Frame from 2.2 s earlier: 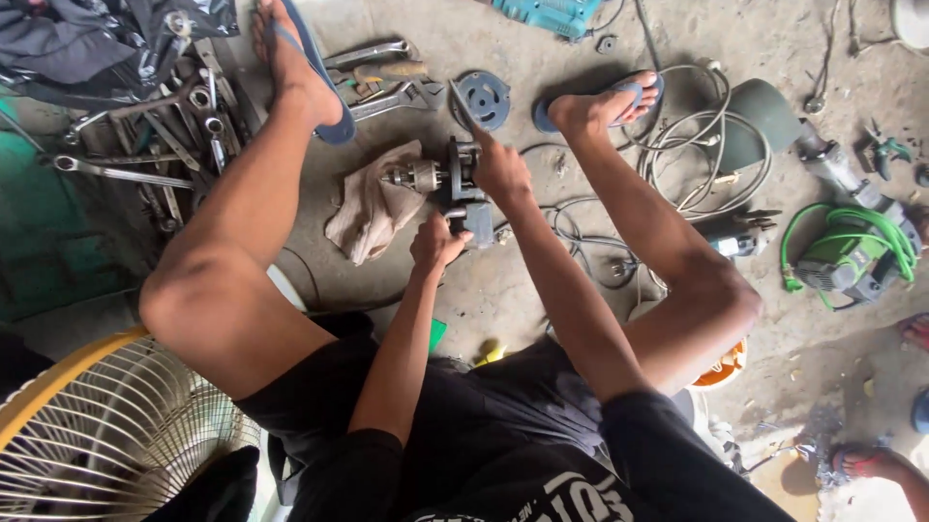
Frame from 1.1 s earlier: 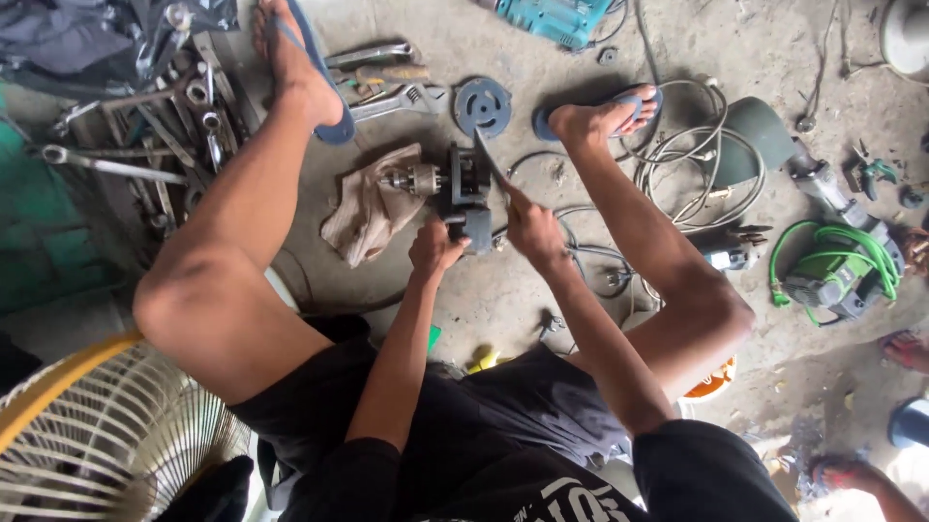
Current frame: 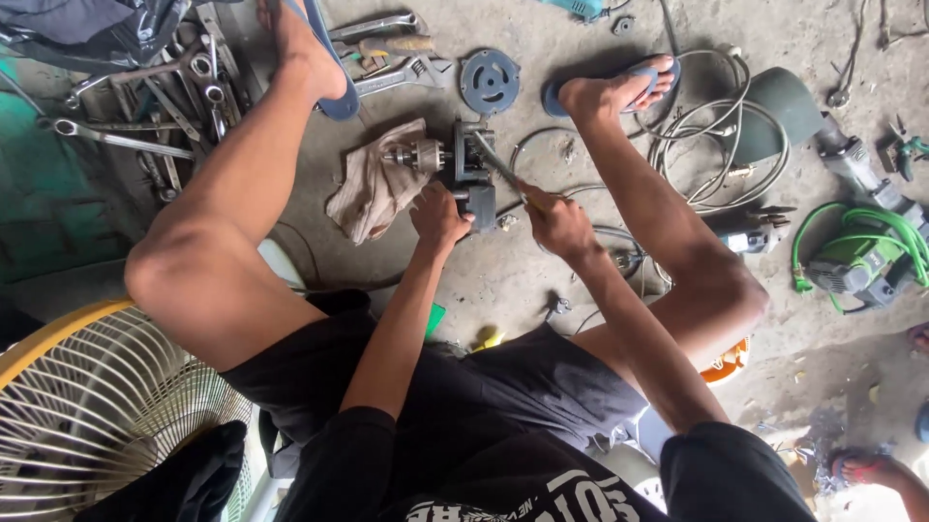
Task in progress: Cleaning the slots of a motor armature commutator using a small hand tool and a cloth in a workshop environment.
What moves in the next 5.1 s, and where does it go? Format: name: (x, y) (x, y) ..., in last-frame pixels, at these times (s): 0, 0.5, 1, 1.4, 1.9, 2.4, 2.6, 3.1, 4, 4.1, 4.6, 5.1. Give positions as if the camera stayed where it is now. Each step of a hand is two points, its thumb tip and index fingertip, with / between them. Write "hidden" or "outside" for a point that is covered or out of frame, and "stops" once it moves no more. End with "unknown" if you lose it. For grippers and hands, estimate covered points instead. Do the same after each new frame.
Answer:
wire brush with yellow handle: (512, 180) (498, 164) (482, 127) (487, 138) (494, 168) (491, 166) (478, 116) (533, 222) (510, 222) (505, 218) (513, 204) (520, 193)
beige cloth rag: (377, 184) (377, 184) (377, 184) (377, 184) (377, 184) (377, 184) (377, 184) (368, 188) (371, 210) (371, 165) (490, 119) (488, 101)
left hand: (469, 212)/(435, 189) (471, 220)/(436, 171) (472, 215)/(442, 162) (474, 213)/(449, 164) (474, 217)/(452, 172) (472, 219)/(452, 176) (473, 215)/(454, 173) (418, 213)/(386, 180) (333, 183)/(333, 179) (359, 164)/(356, 150) (473, 139)/(472, 96) (376, 24)/(371, 18)
right hand: (523, 203)/(514, 179) (514, 199)/(503, 170) (493, 171)/(485, 138) (495, 176)/(486, 144) (505, 205)/(498, 172) (499, 201)/(491, 167) (487, 158)/(481, 121) (537, 256)/(537, 227) (493, 246)/(495, 225) (491, 244)/(492, 225) (502, 232)/(499, 218) (508, 223)/(506, 208)

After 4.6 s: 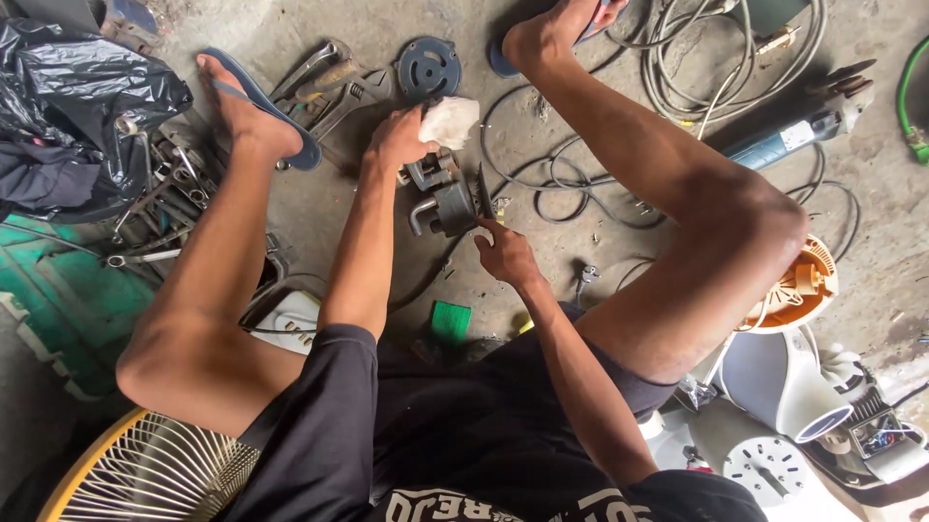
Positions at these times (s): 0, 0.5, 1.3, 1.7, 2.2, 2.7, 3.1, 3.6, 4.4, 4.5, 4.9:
wire brush with yellow handle: (486, 206) (488, 195) (489, 192) (488, 192) (489, 192) (487, 195) (480, 202) (483, 197) (484, 172) (485, 169) (474, 163)
beige cloth rag: (447, 123) (440, 105) (427, 130) (344, 65) (426, 127) (443, 198) (375, 177) (437, 230) (405, 183) (383, 210) (419, 261)
left hand: (434, 151)/(422, 107) (294, 88)/(301, 78) (436, 169)/(427, 159) (364, 105)/(353, 100) (437, 167)/(436, 157) (445, 237)/(438, 234) (382, 207)/(370, 188) (433, 237)/(429, 227) (386, 219)/(383, 202) (361, 228)/(363, 218) (418, 203)/(407, 203)
right hand: (480, 240)/(479, 224) (480, 230)/(479, 213) (481, 225)/(480, 210) (482, 225)/(479, 212) (482, 223)/(482, 212) (484, 229)/(484, 220) (484, 233)/(482, 217) (490, 228)/(488, 216) (490, 206)/(499, 184) (489, 203)/(494, 184) (487, 208)/(488, 183)

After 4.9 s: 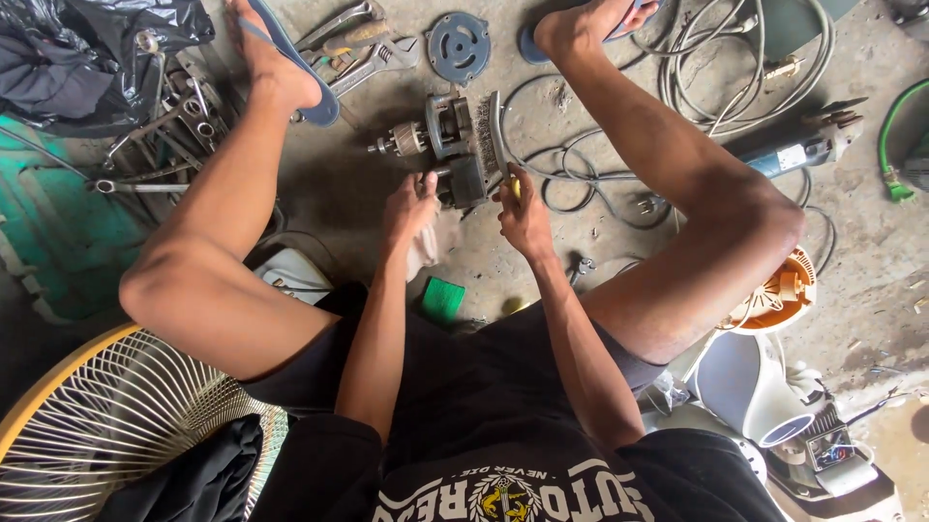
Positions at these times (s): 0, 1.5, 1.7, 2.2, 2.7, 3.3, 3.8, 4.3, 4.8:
wire brush with yellow handle: (501, 149) (476, 134) (471, 117) (477, 114) (479, 148) (488, 140) (490, 148) (491, 98) (494, 93)
beige cloth rag: (431, 239) (481, 232) stops
left hand: (440, 180)/(425, 181) (457, 172)/(459, 182) (461, 170)/(461, 179) (461, 182)/(459, 188) (462, 180)/(460, 184) (465, 177)/(461, 187) (463, 180)/(462, 189) (464, 174)/(462, 182) (464, 173)/(462, 180)
right hand: (508, 194)/(511, 171) (483, 163)/(480, 136) (473, 147)/(468, 121) (485, 159)/(477, 121) (486, 186)/(480, 145) (498, 175)/(484, 129) (497, 177)/(483, 138) (502, 140)/(490, 95) (499, 128)/(492, 94)

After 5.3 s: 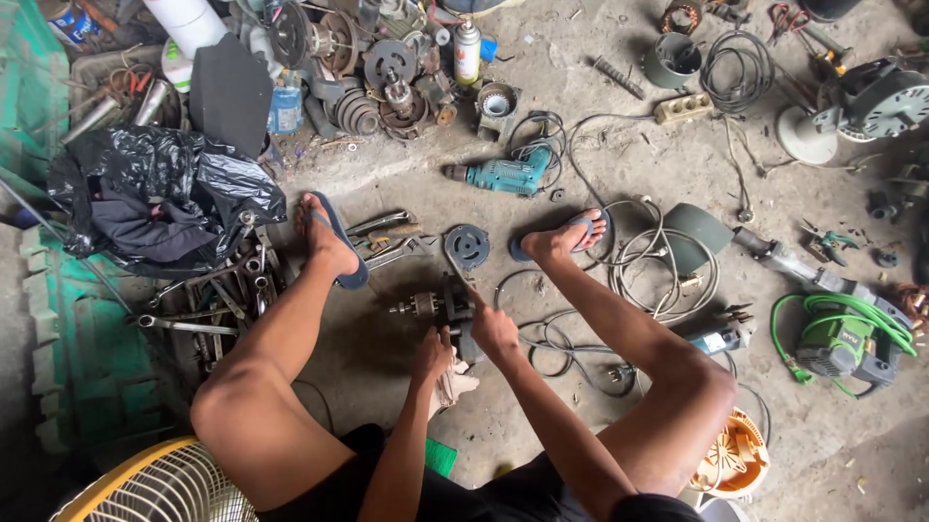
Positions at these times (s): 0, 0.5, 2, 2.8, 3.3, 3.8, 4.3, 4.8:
wire brush with yellow handle: (467, 286) (476, 314) (444, 261) (461, 295) (463, 310) (463, 292) (450, 275) (445, 263)
right hand: (476, 312)/(467, 290) (482, 341)/(473, 313) (453, 284)/(444, 265) (471, 323)/(464, 300) (473, 336)/(465, 311) (480, 314)/(466, 290) (468, 299)/(456, 276) (459, 284)/(449, 266)

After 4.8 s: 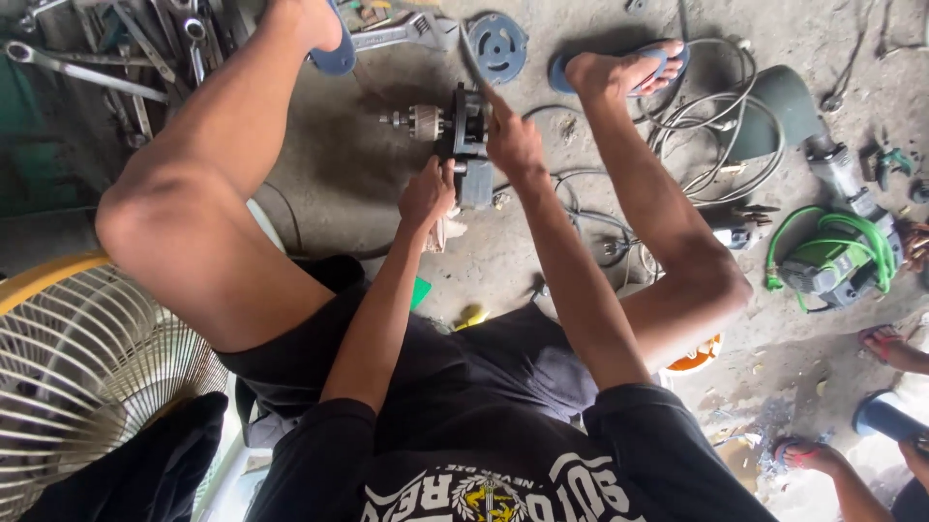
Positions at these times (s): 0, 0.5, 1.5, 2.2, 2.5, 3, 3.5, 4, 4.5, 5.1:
wire brush with yellow handle: (482, 81) (479, 76) (504, 143) (484, 102) (490, 151) (485, 104) (480, 90) (488, 95) (489, 125) (485, 110)
right hand: (492, 120)/(486, 87) (480, 115)/(479, 82) (504, 183)/(505, 145) (490, 155)/(485, 114) (496, 189)/(493, 149) (490, 151)/(490, 119) (476, 131)/(478, 91) (484, 140)/(486, 99) (484, 176)/(486, 129) (482, 156)/(486, 115)

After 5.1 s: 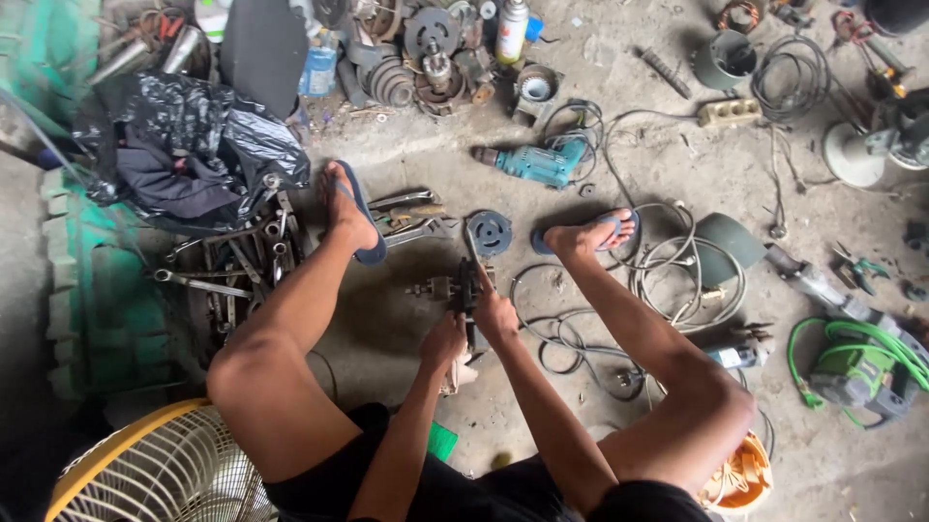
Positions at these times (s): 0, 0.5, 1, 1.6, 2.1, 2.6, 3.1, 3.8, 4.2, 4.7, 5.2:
wire brush with yellow handle: (479, 267) (493, 298) (492, 298) (494, 299) (491, 294) (485, 262) (485, 254) (492, 281) (493, 254) (493, 276) (492, 295)
right hand: (482, 298)/(480, 270) (496, 325)/(493, 295) (494, 326)/(492, 296) (497, 327)/(493, 294) (495, 316)/(491, 289) (490, 294)/(486, 267) (485, 281)/(485, 256) (503, 303)/(495, 278) (502, 278)/(496, 254) (499, 304)/(492, 278) (496, 327)/(491, 298)

